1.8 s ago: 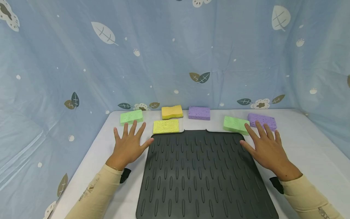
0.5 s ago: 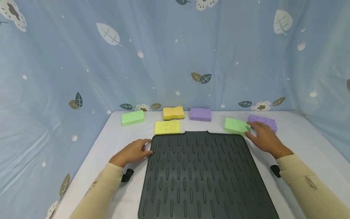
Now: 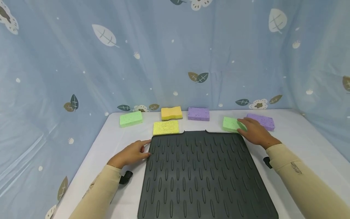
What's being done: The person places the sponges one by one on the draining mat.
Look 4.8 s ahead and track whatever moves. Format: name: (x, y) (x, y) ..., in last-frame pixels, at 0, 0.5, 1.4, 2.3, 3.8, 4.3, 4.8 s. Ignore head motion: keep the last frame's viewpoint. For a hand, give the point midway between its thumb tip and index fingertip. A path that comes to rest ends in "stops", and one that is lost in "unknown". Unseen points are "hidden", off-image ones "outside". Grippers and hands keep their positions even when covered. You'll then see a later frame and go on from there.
green sponge: (235, 125) (235, 124) (234, 121) (233, 125) (231, 140) stops
right hand: (238, 125) (236, 126) (235, 123) (235, 128) (231, 142) stops

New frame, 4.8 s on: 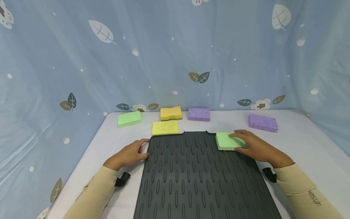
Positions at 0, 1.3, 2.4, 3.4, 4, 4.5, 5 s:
purple sponge: (263, 123) (263, 123) (262, 122) (261, 123) (261, 127) (260, 128) (253, 132)
right hand: (233, 144) (257, 123) (262, 124) (264, 125) (263, 128) (262, 129) (256, 136)

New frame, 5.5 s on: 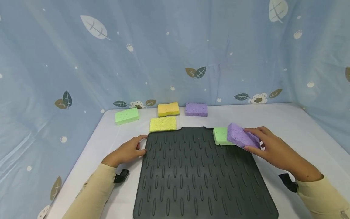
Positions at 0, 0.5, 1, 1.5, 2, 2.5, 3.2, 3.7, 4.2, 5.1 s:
purple sponge: (243, 137) (236, 151) (235, 158) stops
right hand: (245, 140) (237, 155) (236, 162) (235, 163) (234, 163) (234, 164) (247, 148) (252, 153) (251, 155) (251, 155)

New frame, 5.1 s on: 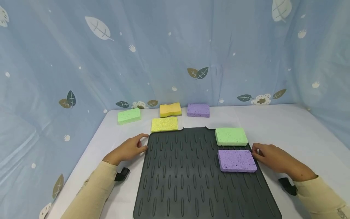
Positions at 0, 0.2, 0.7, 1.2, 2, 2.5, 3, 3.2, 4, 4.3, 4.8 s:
green sponge: (129, 116) (129, 116) (129, 116) (130, 115) (132, 115) (131, 116) (131, 118) (131, 119) (140, 125) (147, 126) (166, 128)
left hand: (146, 142) (143, 137) (142, 123) (136, 115) (132, 115) (130, 116) (130, 118) (130, 119) (139, 125) (148, 126) (166, 127)

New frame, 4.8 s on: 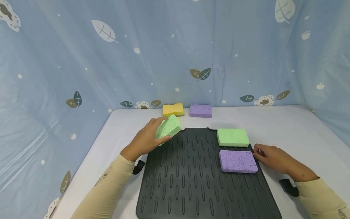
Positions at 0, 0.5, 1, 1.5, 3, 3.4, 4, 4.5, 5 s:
green sponge: (168, 128) (185, 129) (200, 134) (202, 139) stops
left hand: (168, 127) (185, 133) (199, 139) (202, 142) (181, 125) (171, 123) (166, 124) (166, 123) (164, 120)

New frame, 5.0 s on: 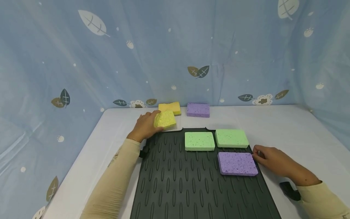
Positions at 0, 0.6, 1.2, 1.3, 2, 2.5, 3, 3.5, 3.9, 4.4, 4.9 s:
flat yellow sponge: (165, 120) (170, 116) (180, 121) (183, 124) (194, 134) (199, 142) (199, 155) (201, 161) (200, 163) stops
left hand: (160, 120) (166, 117) (177, 121) (179, 122) (191, 135) (196, 145) (197, 157) (200, 165) stops

